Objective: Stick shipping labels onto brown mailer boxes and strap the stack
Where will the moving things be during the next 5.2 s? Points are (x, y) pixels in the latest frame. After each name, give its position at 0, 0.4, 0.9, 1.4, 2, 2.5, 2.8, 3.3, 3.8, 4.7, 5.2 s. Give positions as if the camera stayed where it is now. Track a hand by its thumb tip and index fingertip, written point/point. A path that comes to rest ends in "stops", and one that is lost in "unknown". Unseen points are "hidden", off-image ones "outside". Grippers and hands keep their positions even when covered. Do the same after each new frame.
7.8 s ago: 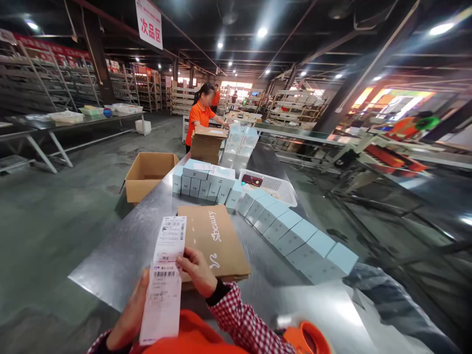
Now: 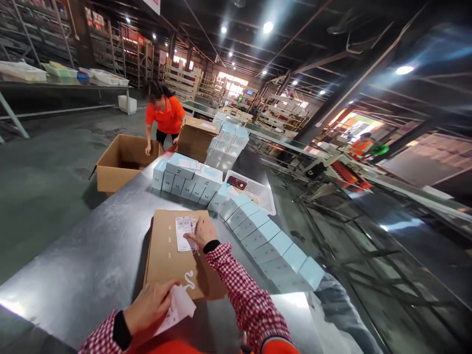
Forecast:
strip of white shipping labels: (174, 309) (176, 309) (173, 277) (168, 313) (116, 332) outside outside outside (160, 345) (163, 330) (158, 333)
flat brown mailer box: (179, 256) (184, 255) (229, 245) (285, 248) stops
white shipping label: (187, 234) (188, 235) (237, 226) (295, 250) (291, 249) stops
white shipping label: hidden hidden hidden hidden hidden hidden hidden hidden (188, 262) (184, 236) (198, 238)
left hand: (171, 294)/(180, 287) (170, 291)/(178, 281) (167, 269)/(168, 246) (168, 274)/(158, 256) (108, 297)/(97, 279) (74, 343)/(62, 300) (42, 315)/(32, 278) (118, 351)/(116, 318) (139, 333)/(142, 341) (160, 312)/(160, 314) unknown
right hand: (184, 234)/(193, 223) (203, 228)/(209, 225) (264, 241)/(262, 245) (263, 240)/(255, 243) outside/(122, 338) outside/(121, 325) outside (137, 348)/(142, 316) (200, 251)/(201, 251) (184, 230)/(188, 219) (227, 238)/(227, 241)

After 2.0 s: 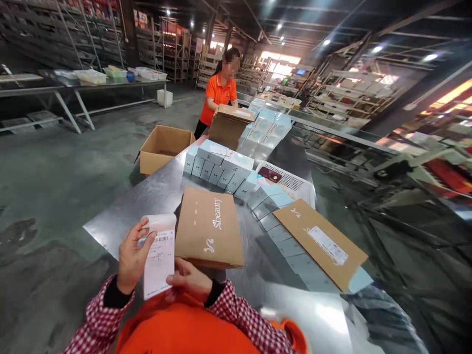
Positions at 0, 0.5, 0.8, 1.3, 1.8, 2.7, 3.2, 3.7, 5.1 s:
strip of white shipping labels: (159, 258) (150, 252) (141, 262) (159, 282) (188, 276) (189, 276) (185, 273) (181, 270) (184, 266)
flat brown mailer box: (209, 227) (209, 227) (209, 227) (209, 227) (209, 227) (209, 227) (214, 230) (334, 246) (332, 249)
white shipping label: hidden hidden hidden hidden (213, 226) (210, 213) (223, 216) (348, 255) (345, 257)
left hand: (154, 233)/(147, 222) (142, 237)/(133, 218) (125, 221)/(116, 205) (161, 266)/(159, 250) (174, 264)/(175, 272) (187, 262)/(187, 266) unknown
right hand: (169, 281)/(161, 266) (159, 292)/(162, 254) (157, 277)/(158, 275) (173, 265)/(176, 251) (224, 219)/(225, 221) (210, 207)/(215, 200) (252, 221)/(252, 223) (337, 253)/(326, 252) (205, 238)/(201, 242)

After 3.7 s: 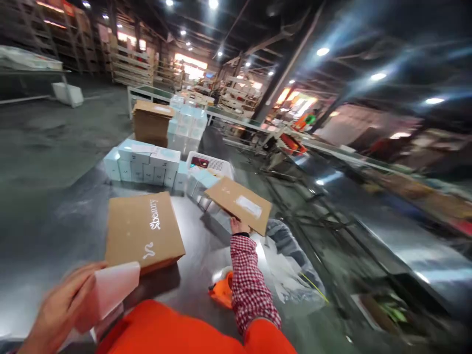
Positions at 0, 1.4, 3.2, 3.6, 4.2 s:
strip of white shipping labels: (107, 295) (110, 289) hidden (122, 289) (104, 298)
flat brown mailer box: (144, 231) (144, 231) (179, 223) (242, 206) (246, 208)
white shipping label: hidden hidden (180, 205) (250, 208) (250, 208)
right hand: (243, 208)/(238, 210) (132, 245)/(129, 252) (206, 212)/(207, 214) (239, 210)/(237, 211) (119, 269)/(124, 267)

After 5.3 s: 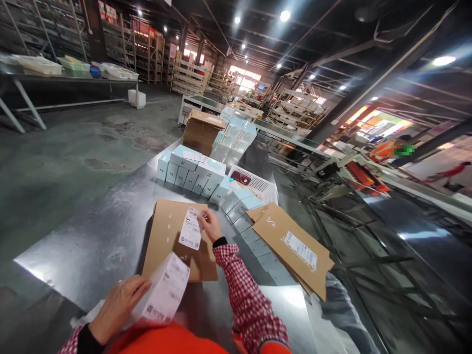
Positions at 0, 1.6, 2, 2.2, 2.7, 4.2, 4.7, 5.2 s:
strip of white shipping labels: (161, 293) hidden (163, 312) (165, 310) (157, 296) (165, 294) (160, 293) (152, 291)
flat brown mailer box: (177, 241) (231, 233) (295, 249) (296, 252) (296, 252) (296, 252) hidden hidden
flat brown mailer box: hidden (188, 249) (188, 249) (188, 249) (188, 249) (182, 242) (301, 243) (302, 247)
white shipping label: (192, 228) (239, 220) (305, 253) (303, 256) (303, 256) (303, 256) hidden hidden
white shipping label: hidden hidden hidden hidden hidden (189, 228) (314, 245) (313, 249)
right hand: (195, 217)/(197, 217) (267, 241)/(260, 244) (290, 257)/(286, 263) (236, 262)/(231, 257) (171, 276)/(166, 277) (212, 231)/(214, 233) (308, 255)/(301, 251) unknown

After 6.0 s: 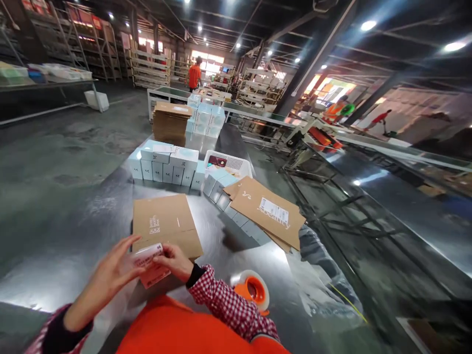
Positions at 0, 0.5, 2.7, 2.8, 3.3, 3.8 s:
strip of white shipping labels: (150, 265) (152, 284) (148, 273) (142, 268) (146, 279) (147, 274)
left hand: (137, 259)/(135, 238) (144, 258)/(141, 250) (138, 254)/(144, 249) (129, 245)/(137, 241) (146, 263)/(142, 255) (141, 266)/(143, 276)
right hand: (153, 261)/(151, 260) (160, 246)/(160, 253) (219, 239)/(218, 231) (167, 277)/(163, 270) (155, 264)/(155, 256) (175, 211)/(174, 215)

